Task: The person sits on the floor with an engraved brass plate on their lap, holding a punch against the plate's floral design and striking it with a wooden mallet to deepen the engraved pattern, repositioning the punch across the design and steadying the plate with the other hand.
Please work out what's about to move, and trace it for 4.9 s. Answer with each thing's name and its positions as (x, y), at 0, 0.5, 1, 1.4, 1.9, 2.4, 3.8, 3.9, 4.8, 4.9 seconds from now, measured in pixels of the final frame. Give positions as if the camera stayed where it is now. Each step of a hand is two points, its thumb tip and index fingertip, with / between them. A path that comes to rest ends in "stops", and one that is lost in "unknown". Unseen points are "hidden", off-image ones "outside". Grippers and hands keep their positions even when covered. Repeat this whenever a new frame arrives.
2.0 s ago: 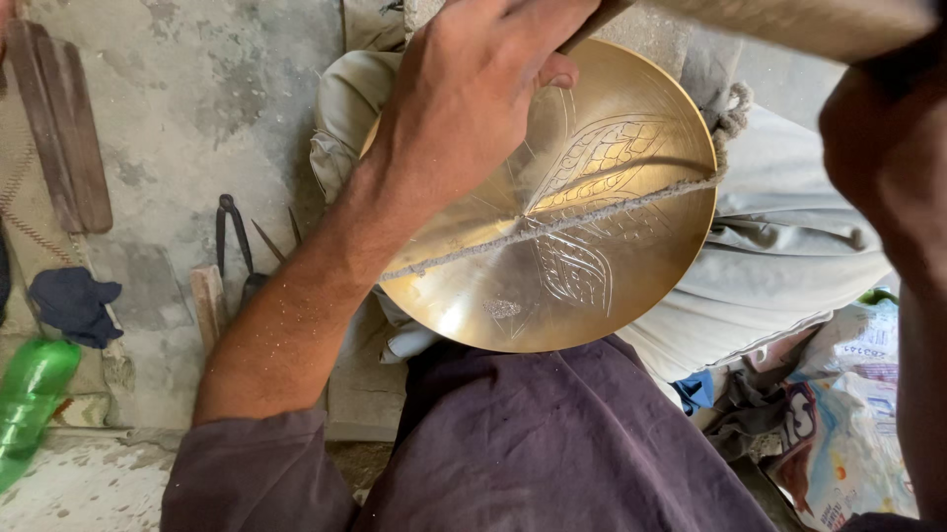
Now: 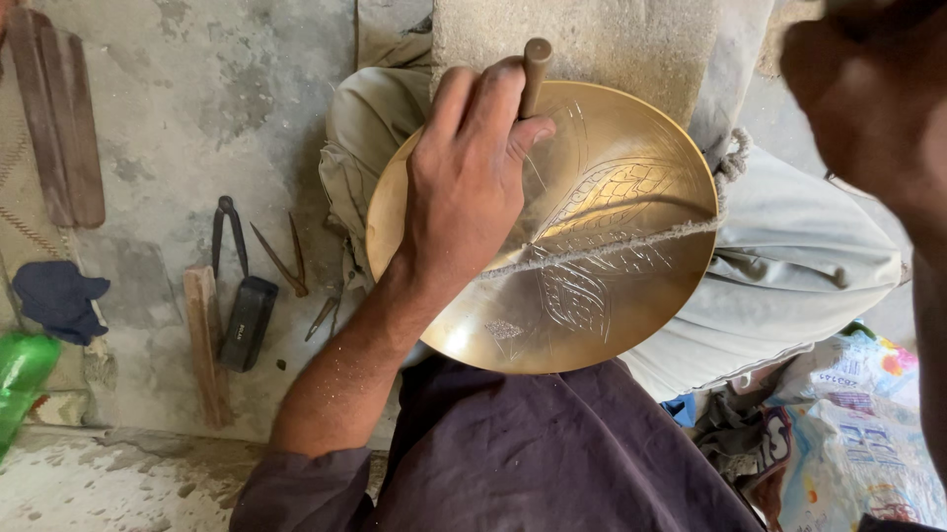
metal engraving punch: (531, 89) (511, 104) (505, 113) (499, 108) (495, 126) (490, 128) (503, 154) (504, 157) (515, 161) (516, 158)
wooden mallet stick: hidden hidden (752, 0) outside outside outside (698, 28) (709, 22) outside (730, 38)
left hand: (550, 122)/(528, 76) (538, 129)/(503, 89) (533, 127)/(499, 92) (528, 131)/(492, 98) (521, 140)/(494, 116) (515, 142)/(487, 115) (525, 162)/(500, 139) (528, 162)/(501, 142) (537, 173)/(513, 142) (540, 173)/(516, 147)

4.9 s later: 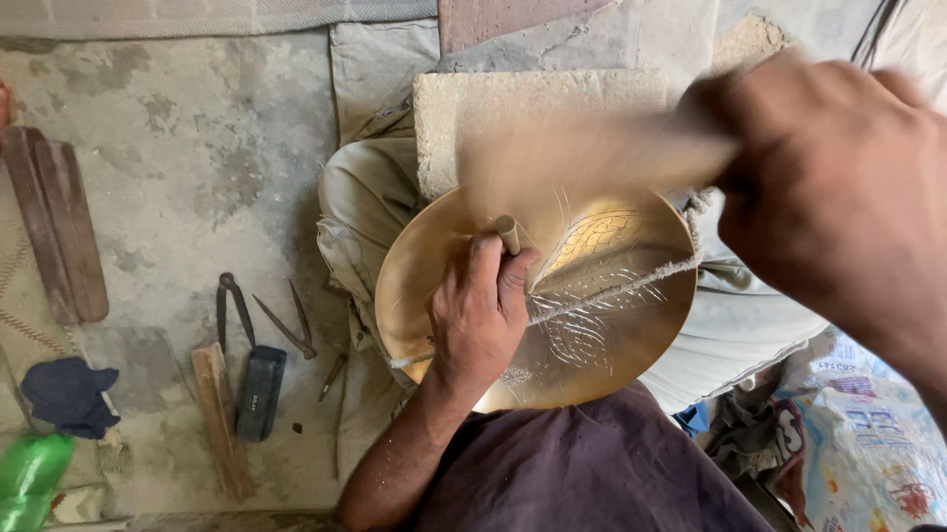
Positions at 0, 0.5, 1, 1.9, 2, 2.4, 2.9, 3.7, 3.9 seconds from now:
metal engraving punch: (511, 244) (518, 251) (518, 244) (529, 265) (506, 265) (337, 386) outside (465, 394) (538, 263)
wooden mallet stick: (681, 148) (712, 137) (731, 128) (757, 227) (757, 296) (833, 361) (808, 449) (804, 413) (814, 390)
left hand: (534, 254)/(509, 234) (541, 257)/(517, 239) (544, 256)/(516, 241) (559, 268)/(527, 265) (549, 278)/(520, 269) (372, 380)/(345, 375) outside/(414, 516) (503, 407)/(466, 361) (574, 275)/(544, 246)
right hand: (723, 158)/(708, 93) (737, 164)/(745, 84) (718, 173)/(733, 94) (799, 250)/(781, 199) (814, 287)/(781, 246) (771, 382)/(804, 368) (756, 441)/(774, 427) (763, 412)/(776, 400) (772, 398)/(779, 387)

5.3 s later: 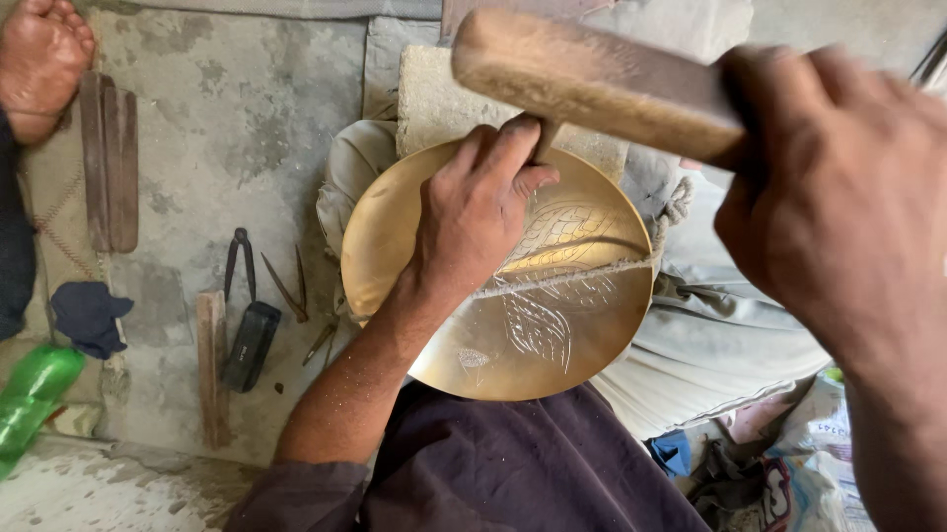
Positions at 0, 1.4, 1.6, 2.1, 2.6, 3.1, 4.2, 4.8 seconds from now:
metal engraving punch: (543, 145) (555, 165) (555, 169) (542, 181) (530, 182) (511, 189) (464, 136) (470, 129)
wooden mallet stick: (703, 112) (778, 159) (740, 161) (717, 168) (702, 164) (668, 166) (737, 193) (729, 65)
left hand: (553, 166)/(534, 112) (551, 189)/(551, 154) (544, 198)/(546, 158) (534, 209)/(538, 162) (523, 209)/(517, 172) (512, 216)/(505, 175) (482, 160)/(449, 105) (485, 150)/(457, 108)
right hand: (759, 140)/(762, 57) (719, 199)/(726, 171) (717, 207)/(722, 192) (699, 202)/(711, 185) (706, 202)/(700, 176) (700, 200)/(685, 170) (678, 222)/(700, 188) (694, 106)/(680, 70)

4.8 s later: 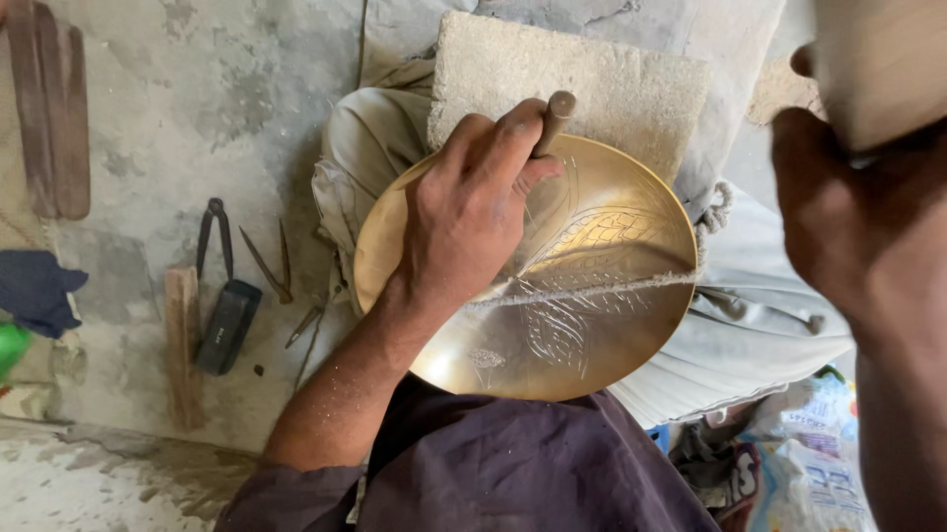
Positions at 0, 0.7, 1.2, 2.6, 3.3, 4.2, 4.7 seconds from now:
metal engraving punch: (547, 134) (524, 133) (512, 153) (499, 174) (512, 208) (221, 336) (221, 477)
wooden mallet stick: (888, 96) (778, 46) (743, 60) (746, 79) (701, 140) (786, 416) (760, 484)
left hand: (559, 160)/(538, 110) (543, 157)/(514, 118) (534, 166)/(497, 133) (522, 193)/(487, 160) (531, 215)/(508, 177) (261, 343)/(225, 315) (254, 493)/(223, 443)
right hand: (825, 135)/(824, 94) (824, 75)/(799, 16) (817, 88)/(785, 20) (754, 139)/(734, 67) (722, 144)/(729, 74) (732, 401)/(759, 400) (712, 464)/(742, 450)

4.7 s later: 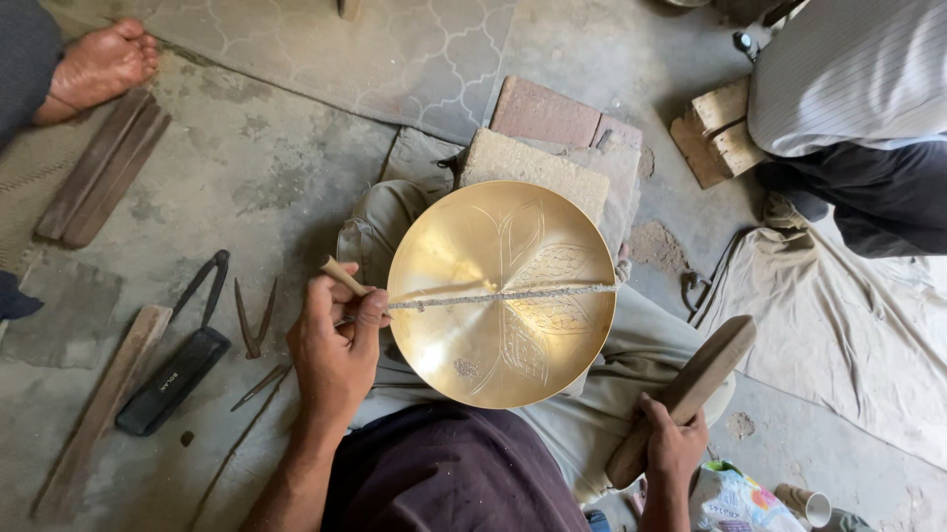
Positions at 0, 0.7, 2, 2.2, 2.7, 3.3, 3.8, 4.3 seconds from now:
metal engraving punch: (355, 287) (359, 304) (597, 164) (600, 169) (601, 165) (597, 179) (599, 184) (598, 188)
wooden mallet stick: (681, 400) (685, 409) (761, 186) (752, 188) (720, 172) (720, 198) (701, 202) (691, 209)
left hand: (382, 292)/(358, 270) (386, 312)/(359, 281) (608, 175)/(603, 144) (610, 180)/(602, 155) (604, 186)/(607, 152) (599, 194)/(603, 163) (593, 201)/(610, 167) (592, 204)/(606, 174)
right hand: (649, 390)/(666, 384) (650, 394)/(670, 393) (742, 176)/(757, 159) (738, 175)/(738, 164) (733, 190)/(738, 162) (722, 209)/(721, 185) (711, 216)/(719, 188) (696, 226)/(706, 200)

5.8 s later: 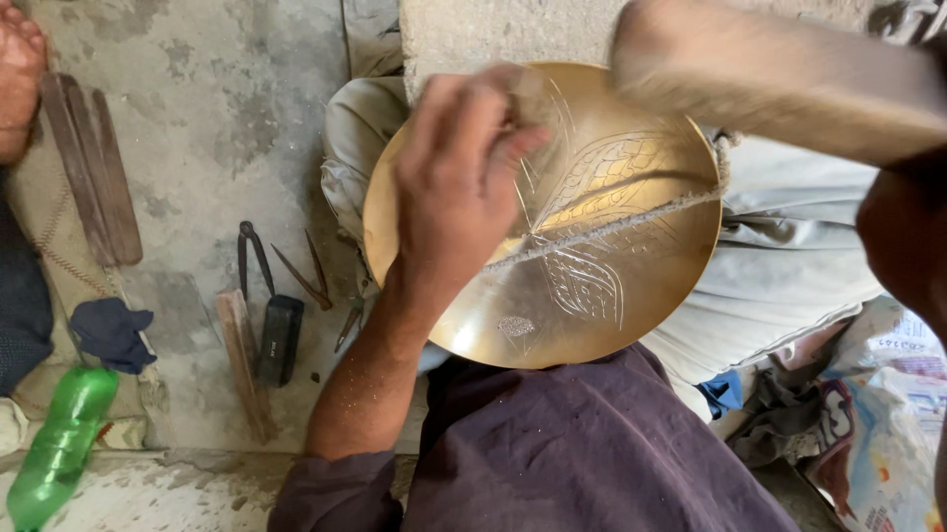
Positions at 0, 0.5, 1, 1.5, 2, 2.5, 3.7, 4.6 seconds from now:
metal engraving punch: (516, 106) (503, 76) (507, 44) (508, 39) (496, 41) (479, 49) (468, 83) (434, 75)
wooden mallet stick: (843, 98) (862, 43) outside outside outside outside outside outside
left hand: (546, 121)/(524, 88) (535, 94)/(500, 30) (534, 75)/(497, 16) (532, 70)/(489, 15) (525, 71)/(479, 10) (510, 70)/(460, 20) (498, 97)/(457, 74) (474, 87)/(429, 49)

